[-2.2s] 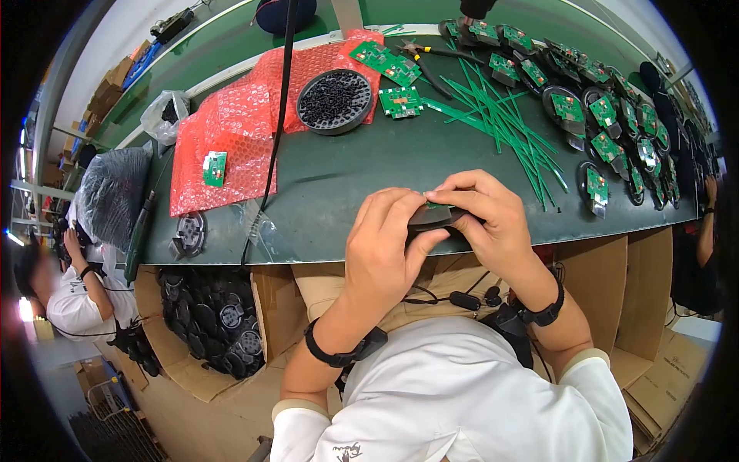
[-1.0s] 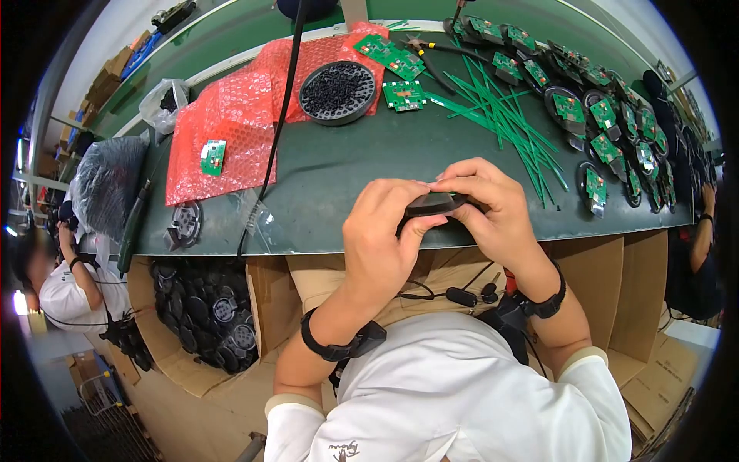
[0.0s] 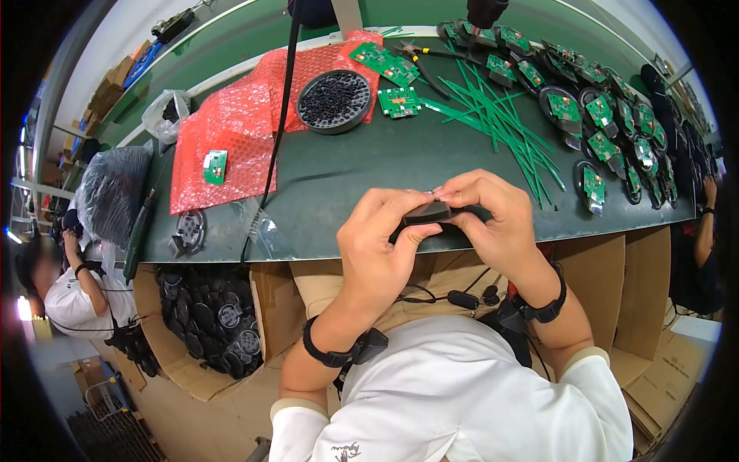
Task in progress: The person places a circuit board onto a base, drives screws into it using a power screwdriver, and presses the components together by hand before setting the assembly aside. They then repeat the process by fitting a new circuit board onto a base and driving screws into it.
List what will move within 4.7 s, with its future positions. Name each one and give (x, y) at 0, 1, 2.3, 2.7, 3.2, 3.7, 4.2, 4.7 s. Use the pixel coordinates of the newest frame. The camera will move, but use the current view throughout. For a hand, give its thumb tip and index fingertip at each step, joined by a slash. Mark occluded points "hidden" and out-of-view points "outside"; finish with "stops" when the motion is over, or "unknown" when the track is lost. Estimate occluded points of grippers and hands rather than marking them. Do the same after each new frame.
green circuit board: (430, 199) (425, 214) (423, 215) (423, 216) (424, 216) (432, 223) (437, 236) (440, 240)
round black plastic base: (432, 215) (422, 219) (424, 215) (424, 215) (425, 217) (435, 234) (439, 249) (441, 253)
left hand: (433, 222)/(427, 197) (426, 265)/(411, 222) (432, 264)/(411, 221) (430, 264)/(412, 221) (426, 258)/(411, 222) (433, 239)/(420, 212) (423, 252)/(424, 228) (417, 251)/(425, 234)
right hand: (450, 212)/(453, 199) (434, 221)/(433, 194) (430, 217)/(435, 206) (431, 218)/(434, 208) (436, 226)/(433, 209) (446, 234)/(433, 208) (452, 249)/(433, 223) (455, 250)/(433, 227)

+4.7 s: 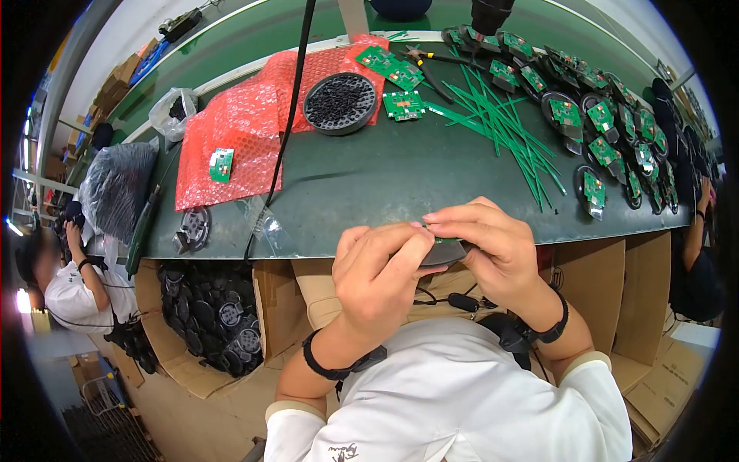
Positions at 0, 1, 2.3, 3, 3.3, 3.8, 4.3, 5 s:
green circuit board: (441, 239) (432, 225) (430, 220) (433, 218) (432, 219) (432, 218) (437, 203) (436, 203)
round black plastic base: (442, 252) (434, 244) (430, 220) (432, 217) (431, 216) (430, 216) (435, 202) (435, 203)
left hand: (419, 250)/(426, 232) (429, 251)/(414, 228) (419, 252)/(418, 232) (437, 266)/(428, 223) (438, 263)/(430, 222) (438, 264)/(429, 221) (444, 248)/(435, 208) (338, 104)/(335, 102)
right hand: (456, 250)/(435, 226) (456, 244)/(442, 223) (461, 235)/(441, 220) (454, 197)/(443, 189) (457, 197)/(444, 190) (458, 200)/(443, 193) (473, 183)/(460, 173) (489, 164)/(478, 150)

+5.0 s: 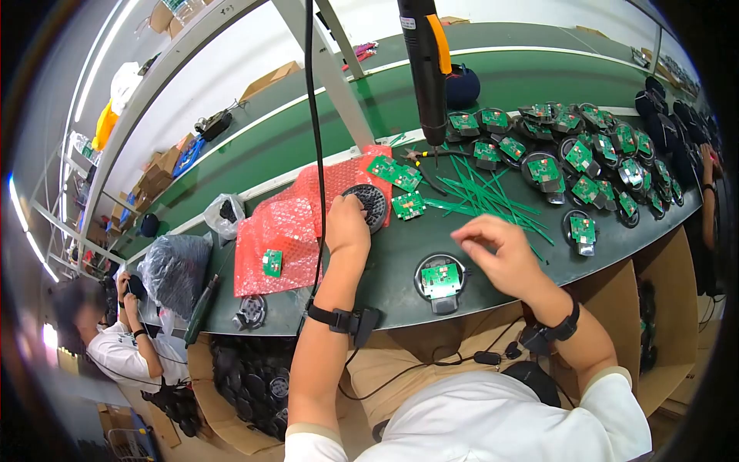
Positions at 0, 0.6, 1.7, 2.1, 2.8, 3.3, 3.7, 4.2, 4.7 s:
black and orange power screwdriver: (425, 64) (410, 74) (458, 88) (458, 85) (453, 87) (457, 86) (457, 80) (436, 70) (412, 62)
small black screw: hidden (378, 237) (396, 266) (396, 266) (396, 266) hidden hidden hidden hidden
left hand: (358, 212)/(356, 210) (374, 241)/(373, 237) (394, 267)/(393, 263) (393, 267)/(392, 263) (394, 269)/(392, 265) (389, 263)/(384, 262) stops
right hand: (467, 245)/(456, 236) (409, 84)/(392, 64) (451, 114)/(415, 64) (445, 96)/(418, 47) (462, 83)/(423, 49) (450, 77)/(420, 50) (448, 74)/(426, 50) (427, 71)/(418, 45) (413, 64)/(415, 33)

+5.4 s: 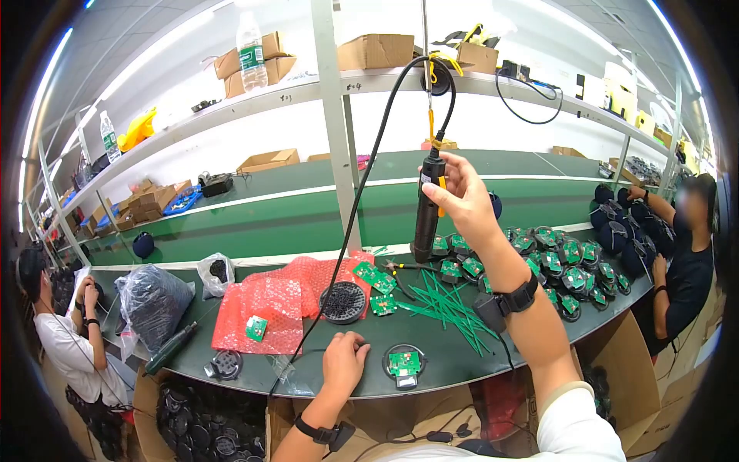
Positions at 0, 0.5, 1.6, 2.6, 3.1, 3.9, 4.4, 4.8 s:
black and orange power screwdriver: (430, 208) (432, 210) (430, 235) (428, 229) (428, 227) (426, 226) (422, 217) (422, 217)
left hand: (365, 347)/(360, 344) (389, 186)/(372, 153) (433, 146)/(423, 127) (425, 134)/(414, 124) (419, 123)/(409, 128) (412, 120)/(406, 126) (402, 118)/(396, 122) (401, 119)/(396, 119)
right hand: (423, 187)/(432, 156) (431, 187)/(432, 151) (405, 228)/(418, 198) (416, 219)/(414, 205) (411, 223)/(418, 195) stops

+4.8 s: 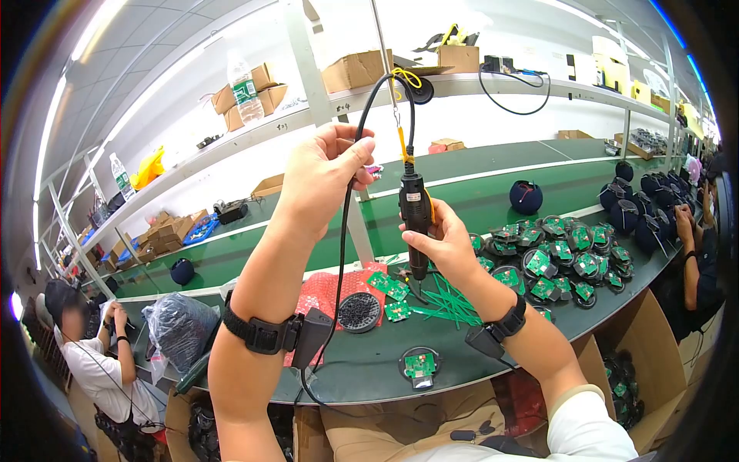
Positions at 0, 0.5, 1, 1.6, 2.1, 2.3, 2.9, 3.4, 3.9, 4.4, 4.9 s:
black and orange power screwdriver: (416, 225) (416, 225) (419, 227) (436, 233) (425, 239) (421, 235) (423, 214) (413, 212) (418, 218) (436, 230) (429, 257)
left hand: (372, 140)/(371, 140) (371, 140)/(369, 138) (366, 139)/(368, 137) (345, 127)/(351, 124) (359, 139)/(364, 136) (359, 141)/(364, 138) (360, 139)/(364, 137) (356, 143)/(359, 139) (339, 173)/(339, 160) (410, 392)/(400, 365) (419, 393)/(402, 364)
right hand: (404, 235)/(412, 204) (404, 232)/(411, 203) (416, 222)/(407, 202) (409, 244)/(411, 217) (403, 247)/(410, 219) (402, 248)/(408, 217) (405, 234)/(419, 195) (408, 232)/(423, 196) (409, 236)/(426, 198) (421, 221)/(424, 201) (441, 228)/(401, 234)

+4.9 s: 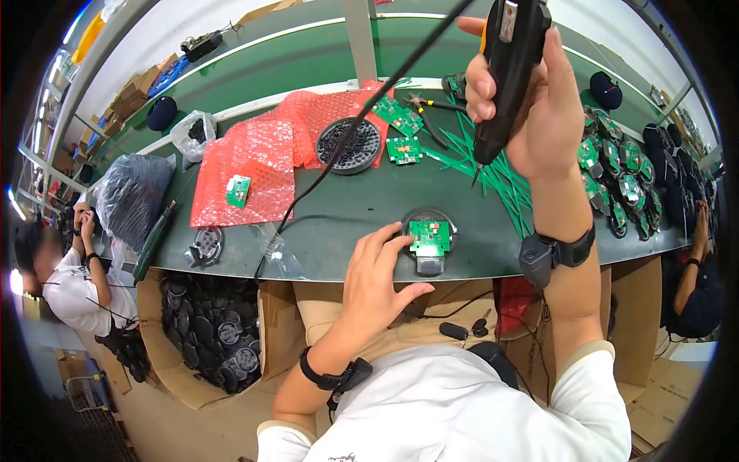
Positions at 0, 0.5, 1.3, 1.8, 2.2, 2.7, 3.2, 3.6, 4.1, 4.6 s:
black and orange power screwdriver: (509, 72) (486, 107) (482, 118) (484, 122) (479, 125) (482, 129) (474, 132) stops
small black screw: (371, 209) (375, 213) (400, 222) (414, 224) hidden hidden hidden hidden hidden hidden
left hand: (424, 283)/(409, 237) (367, 214)/(361, 204) (394, 225)/(392, 217) (408, 231)/(411, 218) (411, 234)/(407, 215) (438, 275)/(424, 238) stops
right hand: (552, 31)/(458, 20) (521, 85)/(437, 83) (431, 141)/(428, 111) (425, 150)/(423, 116) (421, 152)/(420, 118) (420, 158)/(421, 126) (416, 160)/(417, 127) (413, 163)/(413, 132) stops

